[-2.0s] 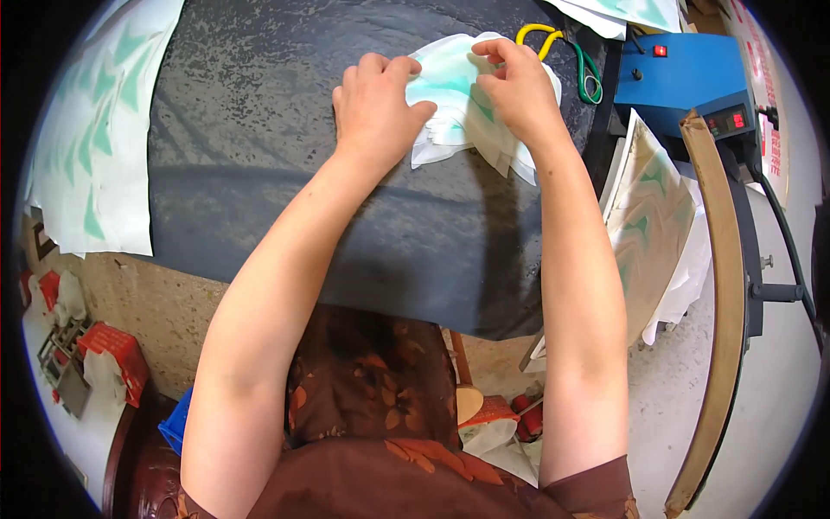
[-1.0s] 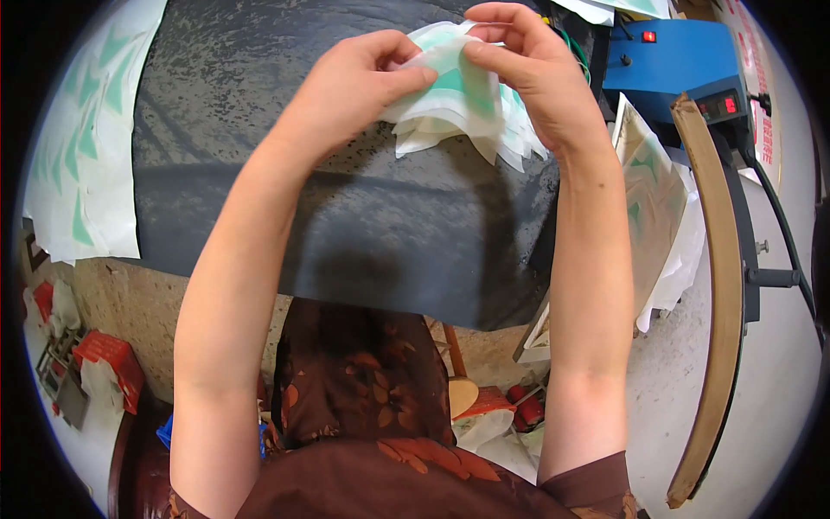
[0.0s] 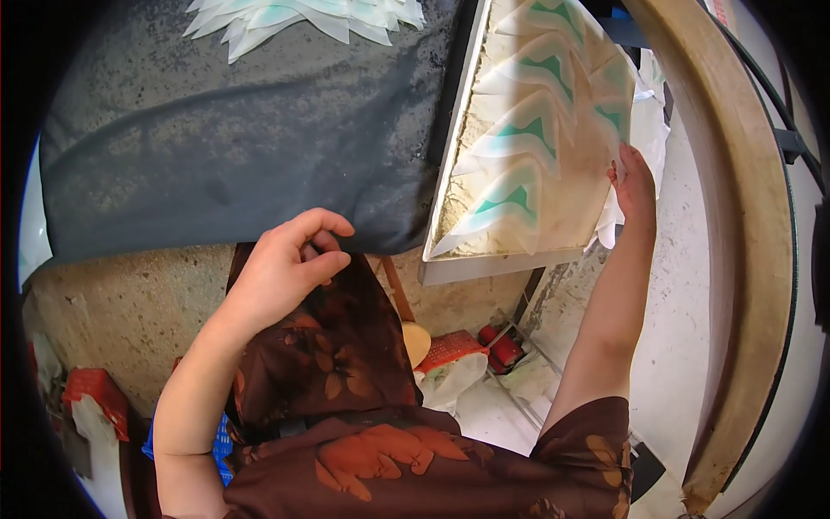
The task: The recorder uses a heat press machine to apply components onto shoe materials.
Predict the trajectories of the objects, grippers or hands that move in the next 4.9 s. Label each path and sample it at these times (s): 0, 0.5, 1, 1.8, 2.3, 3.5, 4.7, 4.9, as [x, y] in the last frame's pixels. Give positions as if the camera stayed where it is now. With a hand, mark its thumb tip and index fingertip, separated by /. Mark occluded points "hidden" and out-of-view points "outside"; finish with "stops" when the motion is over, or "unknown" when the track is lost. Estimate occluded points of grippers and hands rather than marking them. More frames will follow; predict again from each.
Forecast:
translucent shoe piece with green chevron: hidden hidden hidden outside outside [589, 151] hidden hidden
left hand: [343, 259]/[344, 238] [321, 244]/[321, 225] [233, 103]/[224, 72] [265, 44]/[265, 14] outside [344, 271]/[346, 252] unknown
right hand: [627, 145]/[620, 144] [617, 133]/[614, 139] [539, 56]/[536, 41] outside outside [604, 166]/[602, 166] outside outside

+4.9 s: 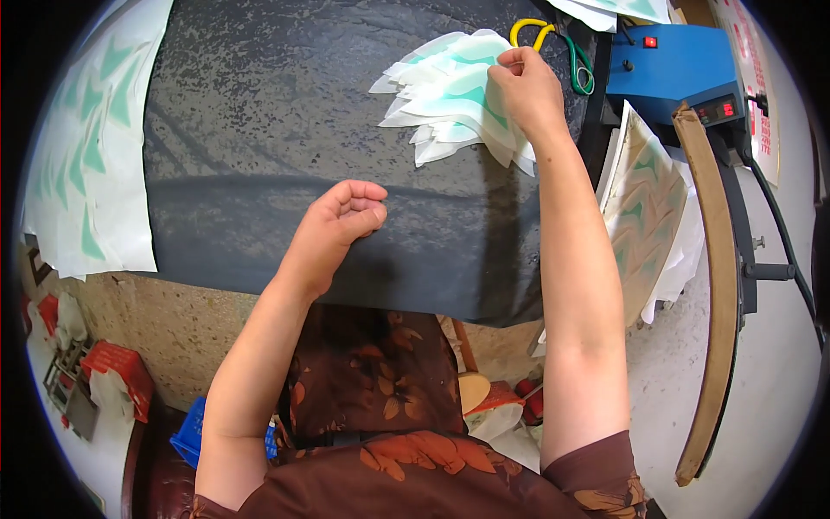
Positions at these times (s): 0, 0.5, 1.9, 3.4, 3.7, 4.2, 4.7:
translucent shoe piece with green chevron: [477, 96] [476, 97] [631, 351] [638, 301] stops
left hand: [382, 211]/[383, 197] [376, 189]/[378, 173] [597, 334]/[610, 310] [534, 331]/[553, 305] [494, 326]/[511, 298] [423, 311]/[429, 282] [526, 330]/[537, 306]
right hand: [496, 70]/[504, 68] [501, 70]/[503, 74] [625, 343]/[621, 337] [627, 285]/[628, 275] [627, 283]/[632, 275] [639, 289]/[639, 289] [675, 294]/[677, 293]

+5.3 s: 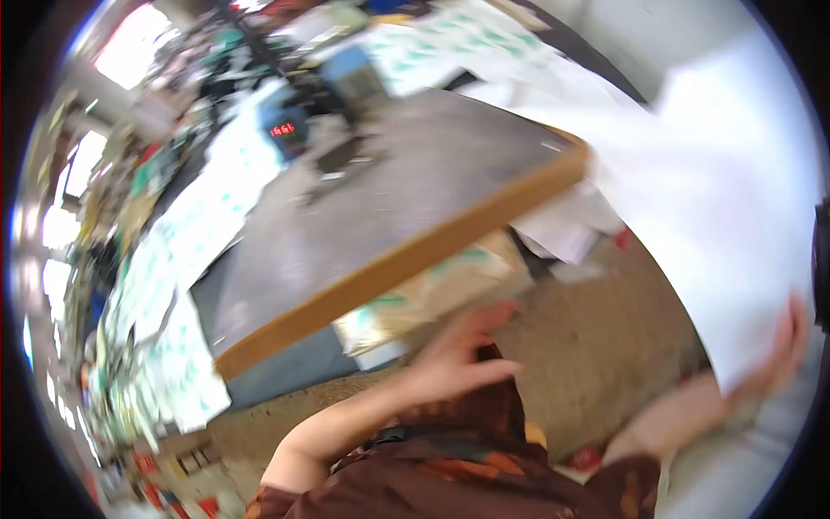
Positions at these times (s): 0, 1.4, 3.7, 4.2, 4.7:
large white cover sheet: [720, 208] [410, 422] [325, 279] stops
heat press upper plate with lever handle: [383, 201] [383, 201] [383, 201] [370, 247] [405, 260]
left hand: [512, 366]/[511, 310] [314, 410]/[321, 407] [295, 395]/[298, 389] [309, 418]/[314, 417] [325, 374]/[323, 364]
right hand: [777, 321]/[786, 304] [568, 438]/[565, 428] unknown

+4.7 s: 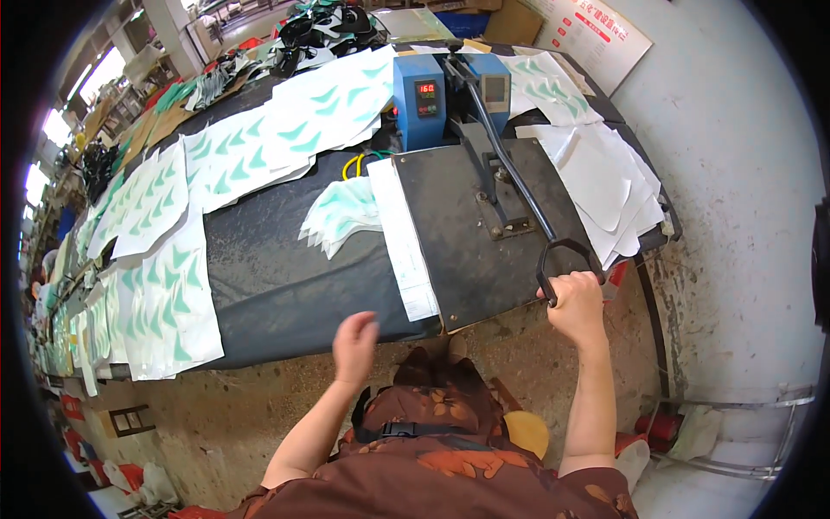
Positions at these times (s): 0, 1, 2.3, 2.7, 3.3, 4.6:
heat press upper plate with lever handle: [486, 231] [244, 244] stops
left hand: [375, 331]/[374, 320] [299, 412]/[297, 407] [299, 412]/[297, 409] [265, 422]/[264, 418] [251, 399]/[250, 395] [287, 385]/[292, 380]
right hand: [553, 294]/[547, 294] [693, 370]/[692, 359] unknown

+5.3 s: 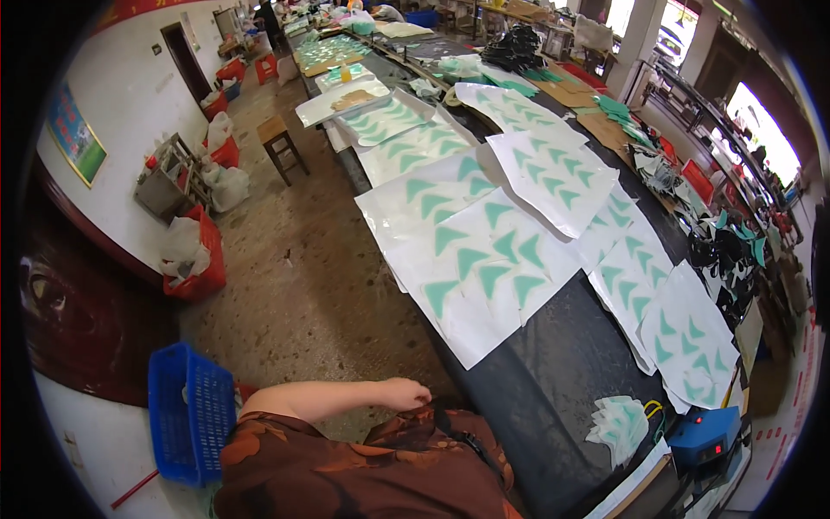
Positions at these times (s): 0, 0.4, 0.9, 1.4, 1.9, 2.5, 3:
left hand: [426, 413]/[430, 404] [455, 447]/[471, 440] [460, 438]/[463, 431] [449, 434]/[453, 423] [391, 393]/[413, 393] [397, 394]/[409, 384] [396, 391]/[397, 380]
right hand: [511, 500]/[515, 495] [511, 500]/[509, 495] [509, 498]/[508, 489] [505, 501]/[506, 491] [492, 496]/[495, 486] [486, 501]/[489, 493] [477, 498]/[484, 495]

